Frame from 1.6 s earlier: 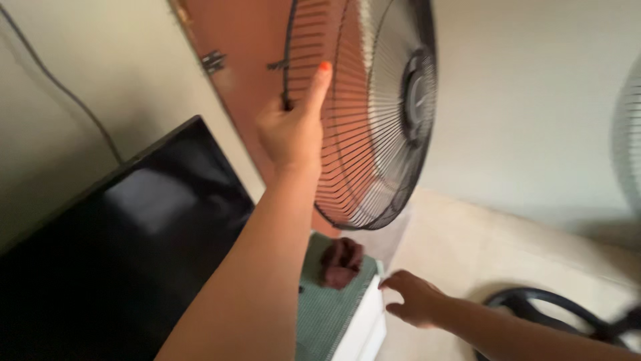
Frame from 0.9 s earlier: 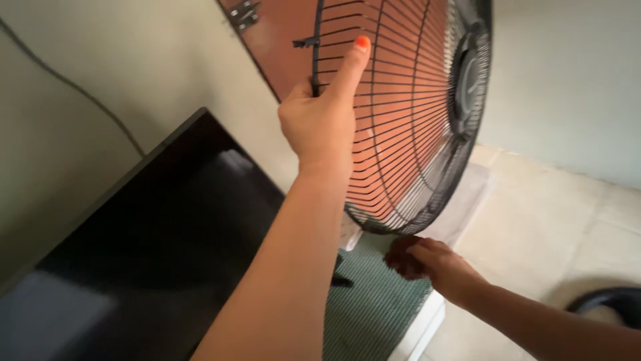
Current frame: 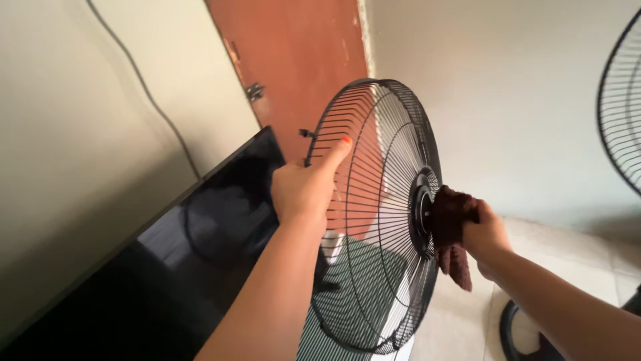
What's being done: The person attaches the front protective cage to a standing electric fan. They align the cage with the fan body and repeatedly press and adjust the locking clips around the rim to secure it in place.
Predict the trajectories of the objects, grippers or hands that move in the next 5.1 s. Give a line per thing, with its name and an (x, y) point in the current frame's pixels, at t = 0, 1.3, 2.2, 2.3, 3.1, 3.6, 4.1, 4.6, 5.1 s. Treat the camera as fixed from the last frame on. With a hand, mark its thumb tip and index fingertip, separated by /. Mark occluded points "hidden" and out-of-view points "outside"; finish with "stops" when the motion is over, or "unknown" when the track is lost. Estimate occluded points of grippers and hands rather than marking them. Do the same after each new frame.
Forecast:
black wire front fan cage: (391, 216) (383, 218) (405, 138) (409, 127) (392, 120) (458, 186) (481, 141) outside outside
dark brown cloth: (453, 226) (422, 229) (487, 261) (485, 272) (362, 310) stops
left hand: (348, 142)/(331, 172) (349, 163)/(340, 180) (308, 115)/(306, 129) (308, 105)/(303, 117) (375, 99)/(339, 132) (495, 234)/(421, 213) (440, 269)/(353, 222) (444, 199)/(417, 158) (550, 203)/(504, 93)
right hand: (466, 226)/(461, 206) (426, 217)/(424, 201) (502, 249)/(493, 233) (503, 256)/(491, 249) (454, 215)/(449, 222) outside/(592, 137) outside outside outside

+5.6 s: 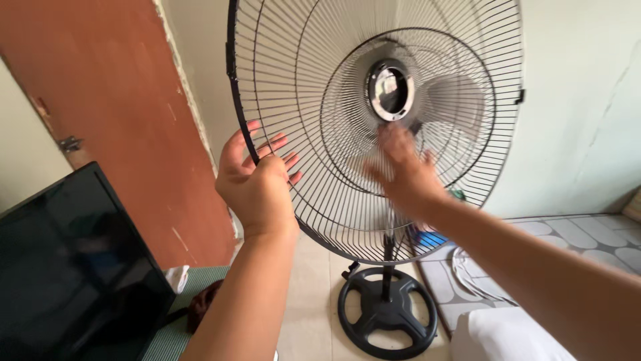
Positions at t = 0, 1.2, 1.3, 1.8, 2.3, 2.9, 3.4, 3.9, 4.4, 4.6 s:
black wire front fan cage: (384, 92) (367, 82) (366, 82) (364, 88) (370, 93) (439, 129) (491, 203) (464, 233) (411, 206) (398, 212)
left hand: (275, 168)/(256, 125) (276, 166)/(254, 125) (277, 166)/(254, 127) (279, 177)/(256, 148) (283, 172)/(264, 143) (376, 166)/(338, 144) (429, 134)/(381, 125) (330, 227)/(324, 241) (279, 196)/(282, 201) (286, 163)/(298, 179)
right hand: (366, 162)/(376, 125) (466, 212)/(463, 201) (466, 213)/(464, 202) (507, 180)/(496, 178) (485, 194)/(499, 188) (413, 273)/(392, 221) (562, 230)/(507, 150) (603, 185)/(523, 132) (562, 169)/(498, 129) (532, 167)/(473, 148)

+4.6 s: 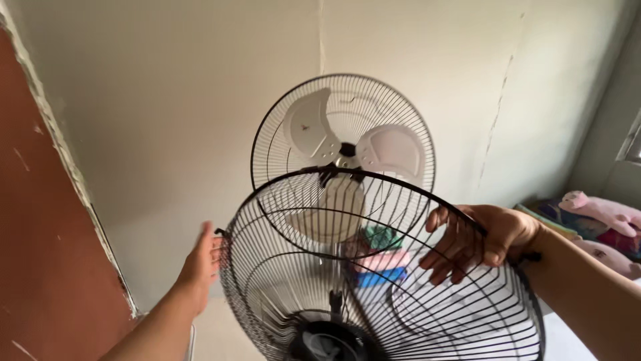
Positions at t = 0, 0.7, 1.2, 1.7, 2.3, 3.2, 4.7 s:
black wire front fan cage: (356, 311) (357, 258) (359, 190) (370, 184) (383, 172) (403, 172) (385, 182)
left hand: (205, 230)/(222, 244) (239, 206)/(251, 224) (245, 116)/(236, 150) (308, 64)/(291, 88) (269, 88)/(256, 91) (305, 255)/(309, 249) (267, 262)/(296, 279)
right hand: (497, 261)/(429, 228) (465, 188)/(421, 176) (473, 121)/(467, 113) (461, 237)/(436, 257) (471, 252)/(432, 267) (450, 251)/(438, 262) (420, 269)/(385, 264)

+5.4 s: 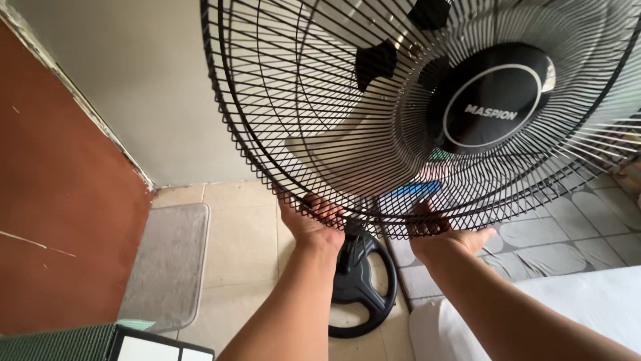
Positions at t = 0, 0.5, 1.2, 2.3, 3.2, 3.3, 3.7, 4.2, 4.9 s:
black wire front fan cage: (471, 80) (450, 57) (443, 50) (439, 43) (453, 39) (451, 41) (448, 41) (451, 47) (443, 46)
left hand: (271, 180)/(303, 210) (269, 174)/(301, 191) (283, 179)/(297, 177) (307, 176)/(297, 177) (313, 173)/(304, 170) (313, 174)/(305, 172) (316, 177)/(305, 175) (308, 172)/(296, 174) (305, 176)/(295, 176)
right hand: (493, 225)/(447, 204) (495, 220)/(455, 198) (492, 204)/(450, 199) (477, 171)/(437, 175) (477, 173)/(440, 178) (476, 175)/(439, 180) (477, 178)/(442, 182) (502, 190)/(467, 192) (512, 182)/(477, 186)

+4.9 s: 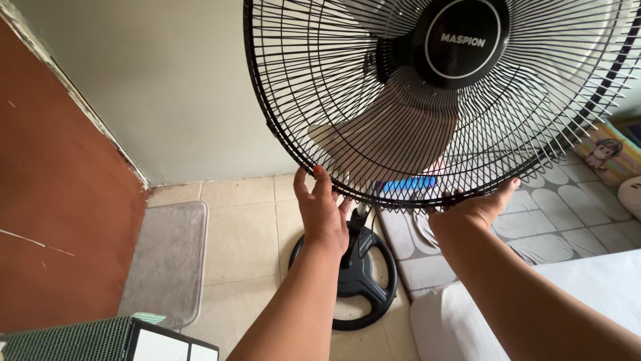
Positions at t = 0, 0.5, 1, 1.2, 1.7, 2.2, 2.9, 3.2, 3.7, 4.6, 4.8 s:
black wire front fan cage: (454, 42) (464, 35) (437, 31) (429, 36) (436, 34) (441, 44) (439, 37) (437, 39) (437, 43) (435, 49) (424, 49)
left hand: (318, 167)/(305, 169) (343, 166)/(322, 180) (337, 164)/(342, 183) (372, 175)/(334, 189) (381, 203)/(367, 190) (381, 205)/(352, 191) (379, 206)/(361, 197) (383, 208)/(370, 200) (385, 210)/(375, 198) (329, 161)/(337, 173) (316, 163)/(330, 175)
right hand: (518, 175)/(481, 180) (526, 171)/(482, 174) (514, 166)/(464, 176) (511, 164)/(461, 175) (516, 174)/(468, 179) (511, 180)/(465, 184) (503, 166)/(468, 176) (499, 171)/(468, 180) (475, 177)/(449, 179) (464, 183)/(448, 197) (479, 177)/(473, 197)

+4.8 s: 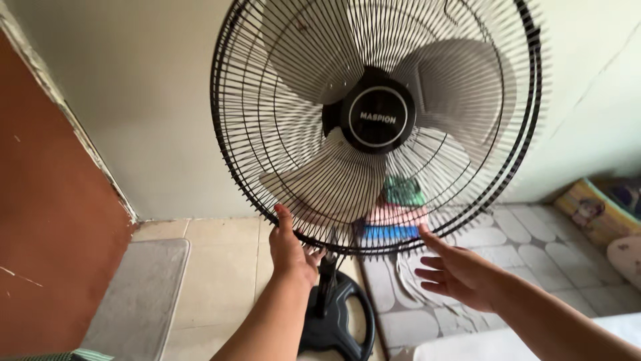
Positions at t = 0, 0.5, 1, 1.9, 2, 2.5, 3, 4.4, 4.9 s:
black wire front fan cage: (379, 112) (376, 120) (379, 126) (371, 119) (371, 119) (366, 113) (356, 111) (374, 123) (383, 121)
left hand: (276, 206)/(294, 217) (278, 214)/(295, 224) (283, 215)/(284, 239) (285, 214)/(287, 237) (284, 213)/(286, 236) (273, 208)/(281, 226) stops
right hand: (427, 228)/(431, 246) (502, 93)/(570, 52) (443, 33)/outside (429, 20)/outside (430, 22)/outside (441, 17)/outside (437, 91)/(462, 42) (348, 262)/(354, 260) (353, 261)/(355, 260)

